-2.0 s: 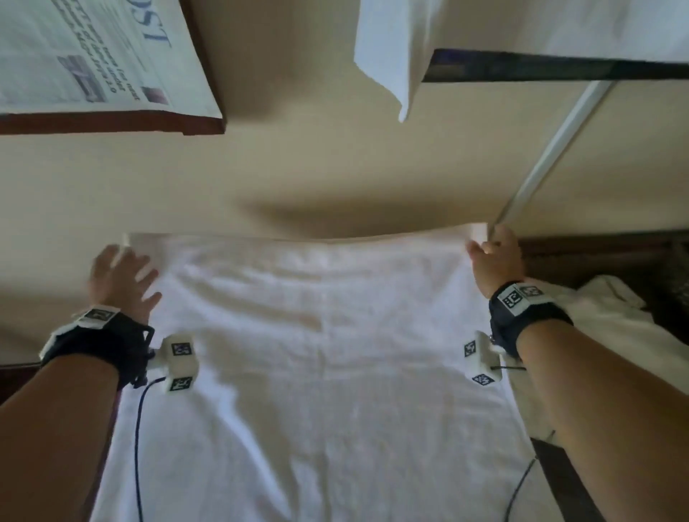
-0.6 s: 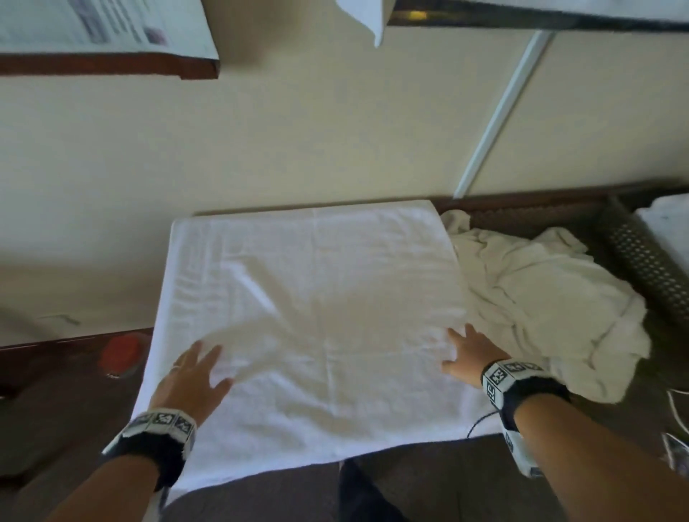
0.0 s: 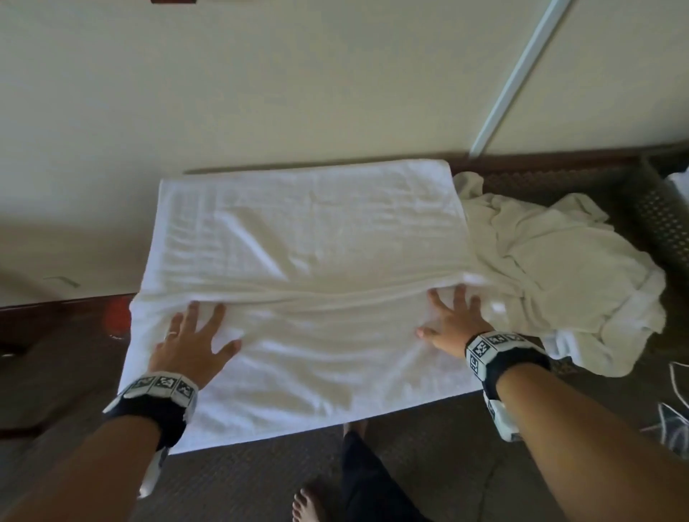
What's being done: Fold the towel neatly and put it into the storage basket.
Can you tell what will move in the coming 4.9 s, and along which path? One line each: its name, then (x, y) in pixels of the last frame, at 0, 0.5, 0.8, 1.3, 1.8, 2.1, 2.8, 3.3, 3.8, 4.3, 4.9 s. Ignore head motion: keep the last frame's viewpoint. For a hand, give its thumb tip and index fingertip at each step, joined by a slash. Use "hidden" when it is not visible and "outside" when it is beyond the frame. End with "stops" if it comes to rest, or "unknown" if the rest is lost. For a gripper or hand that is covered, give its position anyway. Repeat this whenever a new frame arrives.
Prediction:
white hotel towel with gold lettering: (307, 301) (310, 272) (306, 284) (312, 296) (312, 292) (310, 270) (308, 248) (317, 297) (320, 300) (324, 286) (315, 304)
left hand: (239, 339)/(220, 302) (241, 320)/(216, 287) (237, 440)/(207, 369) (169, 476)/(179, 432) (145, 390)/(171, 371) (149, 296)/(170, 296) (224, 293)/(209, 266) (225, 387)/(202, 364) (235, 273)/(229, 258) (247, 211)/(246, 183) (210, 234)/(209, 225)
right hand: (417, 330)/(430, 289) (416, 296)/(431, 262) (417, 406)/(432, 335) (489, 391)/(472, 372) (500, 352)/(490, 354) (479, 264)/(467, 269) (403, 265)/(410, 240) (420, 345)/(429, 314) (423, 248)/(427, 246) (412, 202)/(399, 176) (441, 211)/(439, 201)

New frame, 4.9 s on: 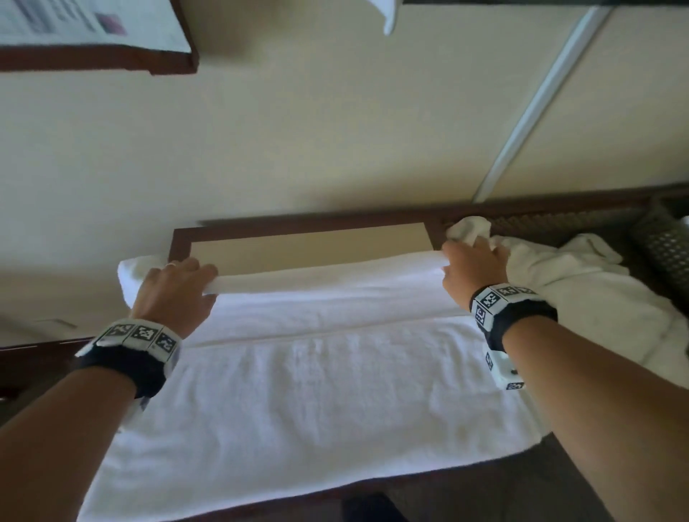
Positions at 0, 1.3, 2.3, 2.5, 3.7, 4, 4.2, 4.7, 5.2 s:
white hotel towel with gold lettering: (318, 371) (307, 366) (306, 365) (353, 338) (407, 333) (408, 334) (407, 336) (396, 349) (392, 350)
left hand: (206, 298)/(205, 288) (219, 466)/(209, 432) (373, 445)/(358, 408) (385, 400)/(369, 376) (340, 379)/(337, 355) (321, 354)/(318, 355) (311, 372)/(318, 362) (295, 397)/(303, 380) (322, 372)/(303, 364)
right hand: (451, 269)/(448, 258) (473, 419)/(445, 376) (498, 368)/(524, 353) (545, 295)/(554, 278) (411, 410)/(423, 408) (440, 428)/(445, 410) (434, 446)/(431, 438) (389, 472)/(408, 455) (415, 445)/(428, 455)

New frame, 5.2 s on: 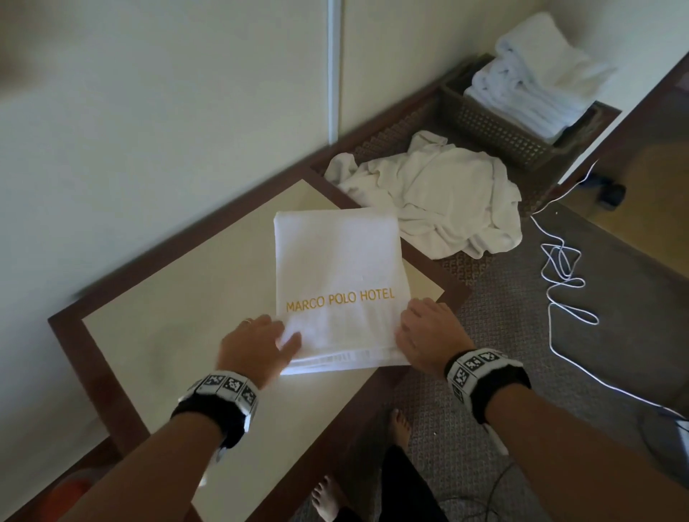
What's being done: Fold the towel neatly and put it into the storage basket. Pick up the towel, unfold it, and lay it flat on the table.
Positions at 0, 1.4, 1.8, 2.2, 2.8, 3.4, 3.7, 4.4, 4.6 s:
white hotel towel with gold lettering: (340, 288) (687, 121) outside outside (587, 32) (581, 29) stops
white hotel towel with gold lettering: (447, 196) (447, 196) (447, 196) (447, 196) (447, 196) (447, 196) (422, 205) (498, 138) (525, 105)
left hand: (299, 334)/(278, 343) (648, 126)/(625, 124) (661, 55)/(646, 50) (612, 28)/(600, 19) (580, 71)/(566, 77) (471, 165)/(460, 169) (453, 199)/(435, 189) (526, 12)/(526, 24) outside
right hand: (397, 331)/(409, 333) (687, 150)/outside outside (635, 16)/(642, 5) (606, 50)/(604, 33) (514, 125)/(508, 129) (481, 171)/(467, 168) (504, 95)/(497, 97) (542, 44)/(536, 46)

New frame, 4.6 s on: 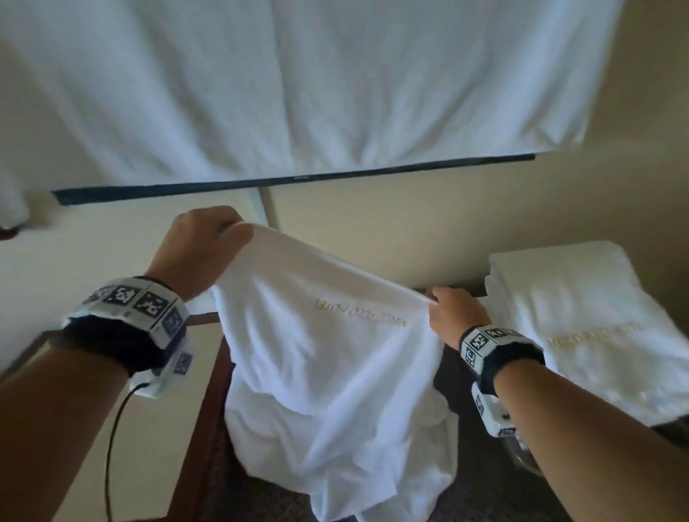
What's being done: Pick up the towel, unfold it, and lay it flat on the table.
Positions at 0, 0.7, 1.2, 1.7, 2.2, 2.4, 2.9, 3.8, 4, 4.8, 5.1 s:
white hotel towel with gold lettering: (334, 366) outside outside outside outside outside outside outside hidden hidden hidden
left hand: (247, 225)/(242, 244) (24, 315)/outside outside unknown
right hand: (435, 307)/(431, 305) outside/(29, 293) outside outside outside outside outside unknown

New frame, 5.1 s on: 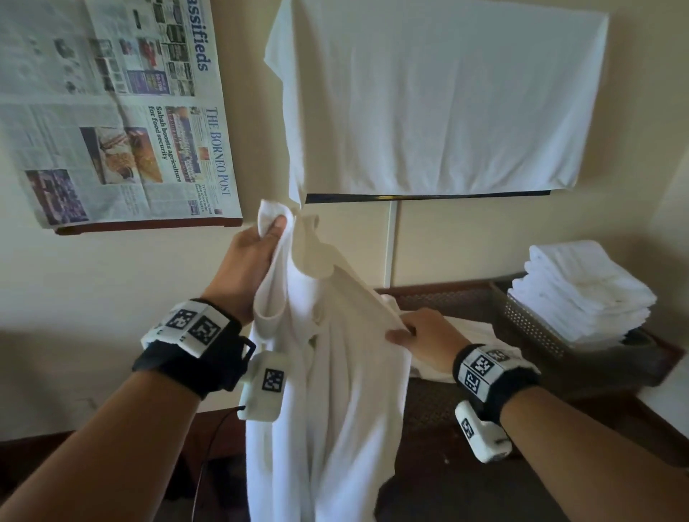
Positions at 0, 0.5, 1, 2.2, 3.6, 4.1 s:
white hotel towel with gold lettering: (328, 377) (322, 396) (338, 366) (325, 283) (378, 342) (344, 338)
left hand: (288, 219)/(304, 248) (308, 248)/(313, 283) (296, 213)/(293, 226) (304, 90)/(317, 87) (353, 182)/(365, 188) (281, 161)/(276, 173)
right hand: (385, 332)/(398, 342) (334, 255)/(334, 257) (415, 316)/(419, 326) (278, 78)/(244, 30) (366, 277)/(362, 280) (448, 348)/(447, 349)

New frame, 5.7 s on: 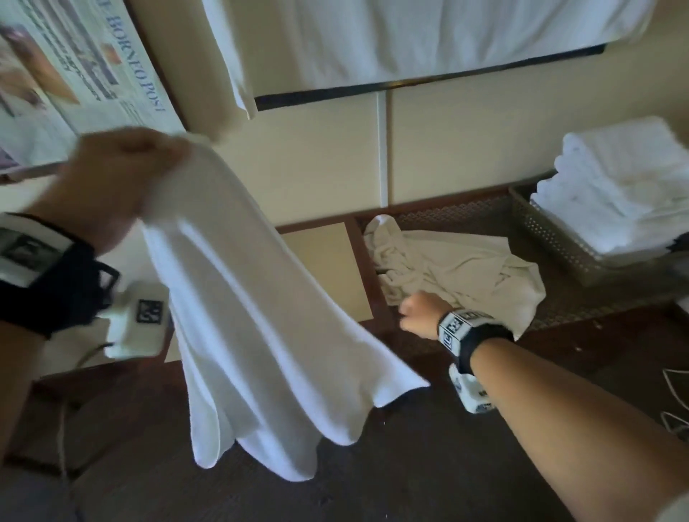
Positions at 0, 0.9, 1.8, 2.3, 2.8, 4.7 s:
white hotel towel with gold lettering: (274, 323) (95, 298) (128, 339) (105, 307) (133, 290) (209, 370)
left hand: (180, 139)/(185, 142) (7, 139)/(26, 133) (71, 177)/(68, 184) (80, 311)/(83, 283) (113, 330)/(113, 329) unknown
right hand: (404, 322)/(411, 326) (50, 102)/(46, 94) (113, 250)/(99, 244) (62, 126)/(37, 120) (81, 81)/(75, 97) (398, 231)/(402, 225)

